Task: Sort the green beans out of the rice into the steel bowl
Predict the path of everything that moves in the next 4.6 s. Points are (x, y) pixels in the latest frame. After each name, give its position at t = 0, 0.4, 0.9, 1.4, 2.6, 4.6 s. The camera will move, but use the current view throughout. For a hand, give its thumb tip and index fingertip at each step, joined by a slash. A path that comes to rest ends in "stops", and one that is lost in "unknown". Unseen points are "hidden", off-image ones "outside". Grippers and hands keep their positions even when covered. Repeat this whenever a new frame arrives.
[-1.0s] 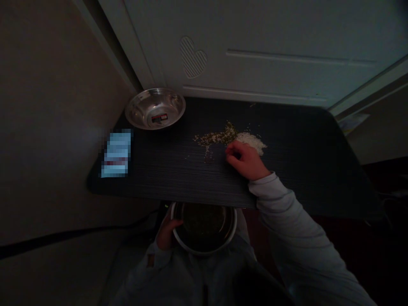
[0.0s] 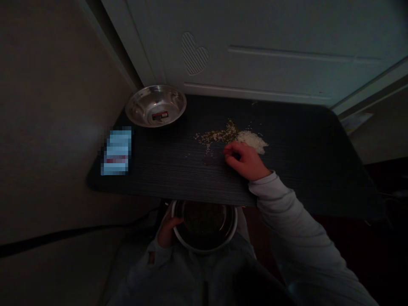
small clear plastic scraper: (219, 153) (220, 153) (221, 152) (217, 154) (226, 164) (211, 177)
right hand: (227, 157)/(223, 156) (227, 156)/(223, 154) (229, 154)/(224, 151) (224, 159)/(220, 156) (233, 165)/(233, 164) (217, 181)/(214, 178)

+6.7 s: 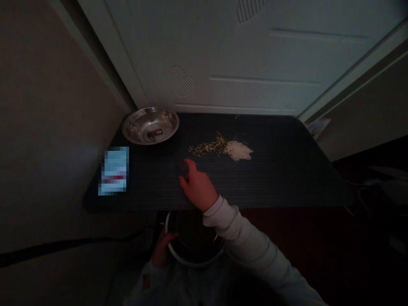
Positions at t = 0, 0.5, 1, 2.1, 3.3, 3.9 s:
small clear plastic scraper: (182, 168) (206, 169) (223, 171) (235, 161) (222, 147) (205, 150)
left hand: (178, 230)/(180, 221) (181, 231)/(179, 226) (181, 231)/(181, 220) (181, 231)/(180, 234) (184, 229)/(183, 214) (181, 226)/(180, 214)
right hand: (181, 177)/(183, 161) (204, 175)/(206, 164) (224, 176)/(224, 166) (240, 165)/(237, 158) (228, 147)/(224, 140) (208, 150)/(202, 145)

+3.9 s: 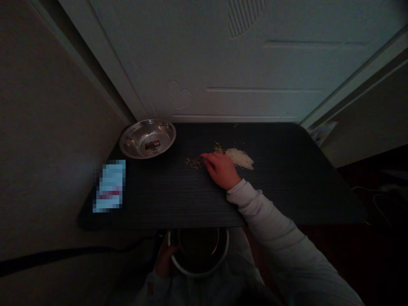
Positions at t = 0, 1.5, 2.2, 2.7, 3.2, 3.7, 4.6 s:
small clear plastic scraper: (203, 162) (198, 168) (194, 175) (200, 173) (202, 171) (198, 174) (190, 185)
right hand: (205, 162)/(199, 157) (205, 169)/(199, 163) (202, 174)/(195, 170) (208, 173)/(201, 172) (210, 172)/(205, 171) (205, 175)/(199, 172) (200, 185)/(194, 183)

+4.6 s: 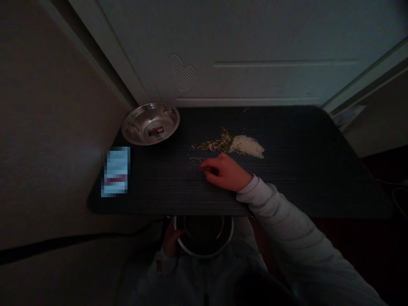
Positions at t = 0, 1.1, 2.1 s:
small clear plastic scraper: (194, 173) (220, 161) (193, 185)
right hand: (206, 174)/(199, 171) (229, 166)/(226, 164) (201, 186)/(194, 181)

